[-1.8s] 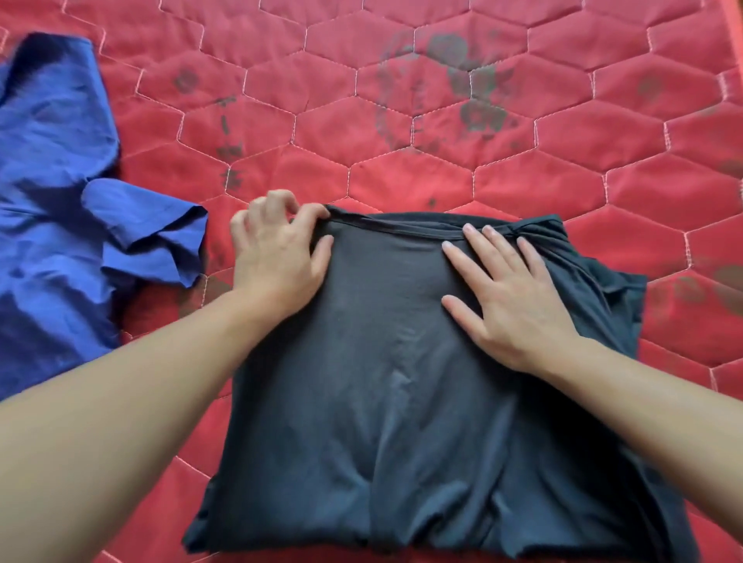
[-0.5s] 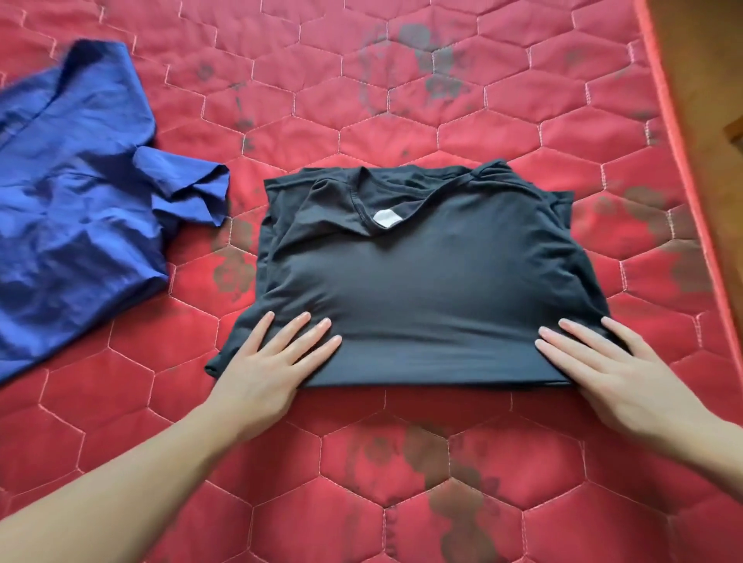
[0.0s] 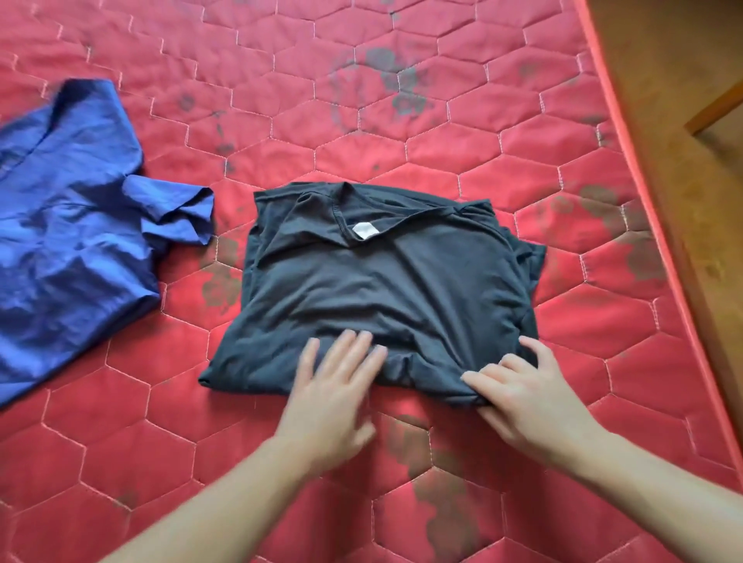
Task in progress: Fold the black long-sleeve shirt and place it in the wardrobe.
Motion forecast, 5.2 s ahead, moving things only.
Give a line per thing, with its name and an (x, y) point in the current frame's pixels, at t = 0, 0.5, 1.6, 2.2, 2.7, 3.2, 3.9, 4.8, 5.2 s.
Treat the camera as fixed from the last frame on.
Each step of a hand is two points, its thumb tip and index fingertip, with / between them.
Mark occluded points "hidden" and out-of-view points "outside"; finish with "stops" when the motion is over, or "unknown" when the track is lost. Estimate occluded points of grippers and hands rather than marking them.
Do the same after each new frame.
black long-sleeve shirt: (383, 290) (397, 304) (431, 288) (383, 256) outside outside (413, 374) (399, 321) (398, 316)
left hand: (362, 431)/(377, 355) (493, 442)/(498, 420) (411, 322)/(436, 300) (262, 248)/(295, 195) outside outside (270, 473)/(294, 443) (381, 279)/(369, 238) (332, 291)/(294, 252)
right hand: (484, 405)/(474, 383) (545, 361)/(551, 363) (585, 241)/(576, 200) (600, 259)/(575, 207) outside outside (519, 483)/(565, 472) (411, 325)/(407, 285) (444, 312)/(451, 268)

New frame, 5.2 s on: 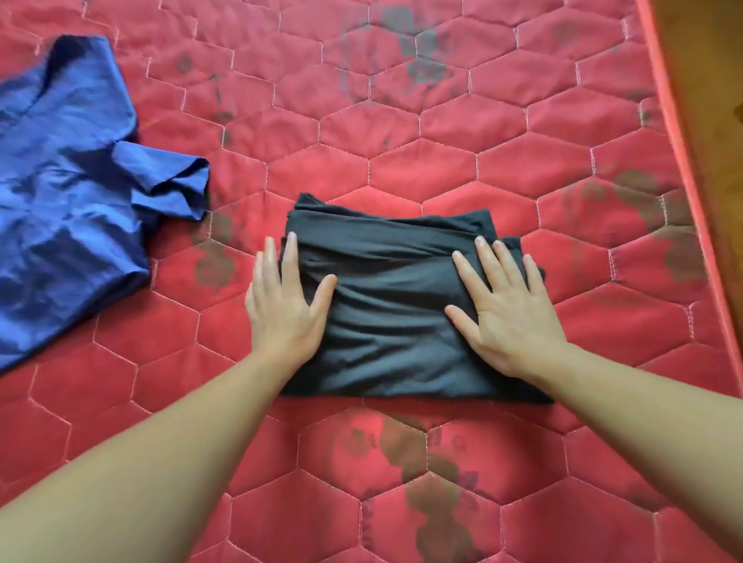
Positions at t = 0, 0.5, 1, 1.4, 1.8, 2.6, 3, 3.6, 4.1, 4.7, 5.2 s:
black long-sleeve shirt: (401, 308) (411, 299) (453, 278) (475, 301) (484, 303) (477, 361) (445, 369) (454, 373) hidden hidden hidden
left hand: (330, 277)/(291, 233) (330, 305)/(331, 297) (487, 356)/(475, 268) (423, 326)/(423, 301) (452, 318)/(423, 311) (419, 387)/(420, 361) (361, 331)/(366, 322) (385, 364)/(391, 350) unknown
right hand: (451, 306)/(462, 258) (370, 343)/(380, 293) (451, 262)/(448, 265) (495, 262)/(480, 243) (524, 270)/(533, 222) (480, 310)/(420, 284) (503, 363)/(495, 333) (502, 334)/(492, 327) unknown

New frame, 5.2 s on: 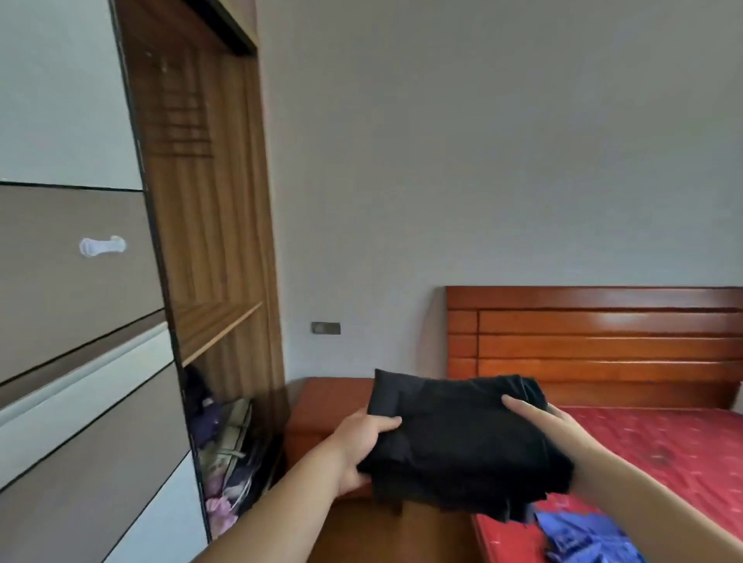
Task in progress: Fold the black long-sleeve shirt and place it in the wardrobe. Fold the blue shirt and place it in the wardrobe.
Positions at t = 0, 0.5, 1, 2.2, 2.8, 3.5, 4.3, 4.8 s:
black long-sleeve shirt: (462, 441) (282, 372) (305, 319) (200, 282) (151, 309) (154, 311) (162, 299) hidden
left hand: (404, 423)/(411, 414) (256, 380)/(262, 373) (276, 331)/(273, 328) (176, 304)/(168, 298) (115, 336)/(96, 330) (140, 322)/(123, 324) (235, 273)/(235, 275) (346, 284)/(347, 287)
right hand: (499, 400)/(499, 400) (309, 367)/(318, 361) (319, 320)/(321, 322) (196, 291)/(192, 293) (149, 313)/(143, 313) (145, 320)/(133, 316) (260, 274)/(258, 271) (381, 289)/(384, 291)

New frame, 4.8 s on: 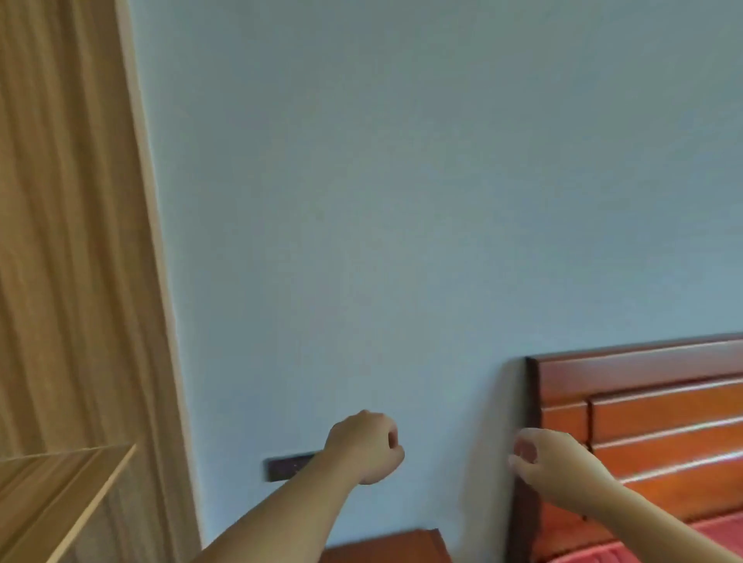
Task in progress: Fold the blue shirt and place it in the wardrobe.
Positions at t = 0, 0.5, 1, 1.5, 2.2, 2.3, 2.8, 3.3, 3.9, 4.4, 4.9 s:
left hand: (396, 444)/(395, 448) outside unknown

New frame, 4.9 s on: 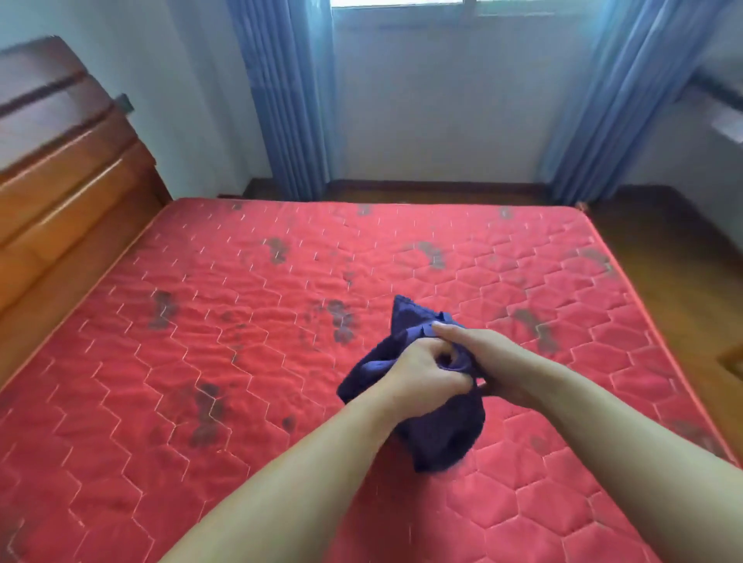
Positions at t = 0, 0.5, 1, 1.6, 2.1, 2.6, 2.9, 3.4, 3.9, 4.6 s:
blue button-up shirt: (430, 400) (572, 355) outside outside (730, 284) outside outside (740, 271) (694, 304) (733, 271)
left hand: (463, 382)/(461, 380) (639, 454)/(679, 427) outside outside (655, 113)/(684, 91) outside outside outside (607, 86)/(621, 81) outside/(603, 4)
right hand: (429, 334)/(423, 352) (690, 175)/(670, 173) outside outside outside outside outside outside outside outside

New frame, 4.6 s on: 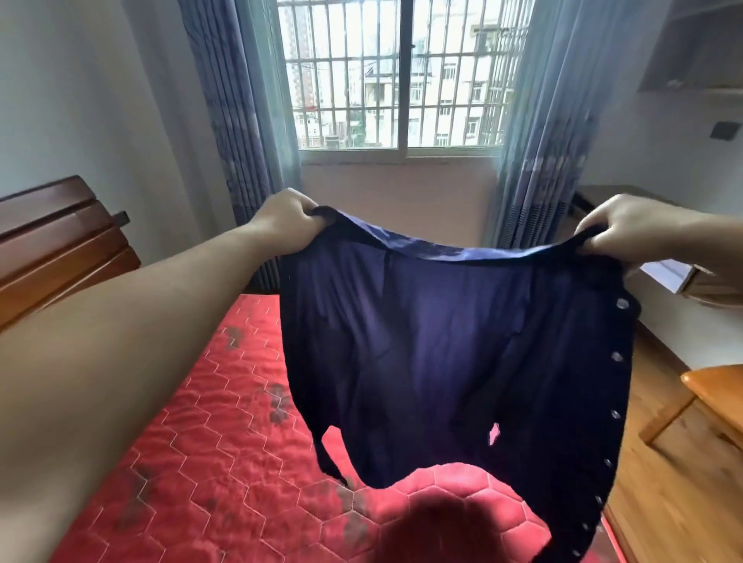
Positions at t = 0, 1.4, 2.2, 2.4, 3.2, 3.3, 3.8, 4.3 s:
blue button-up shirt: (453, 360) (421, 386) (429, 381) (450, 379) (476, 380) (473, 374) (457, 375) (441, 376)
left hand: (334, 213)/(319, 236) (375, 220)/(383, 200) (444, 231)/(442, 225) (456, 228)/(455, 236) (458, 222)/(466, 237) (459, 217)/(467, 233) (454, 231)/(465, 230) (417, 245)/(435, 243)
right hand: (582, 251)/(575, 261) (480, 259)/(455, 278) (447, 241)/(457, 266) (451, 231)/(463, 264) (473, 221)/(465, 227) (480, 213)/(472, 217) (471, 241)/(464, 249) (514, 330)/(519, 312)

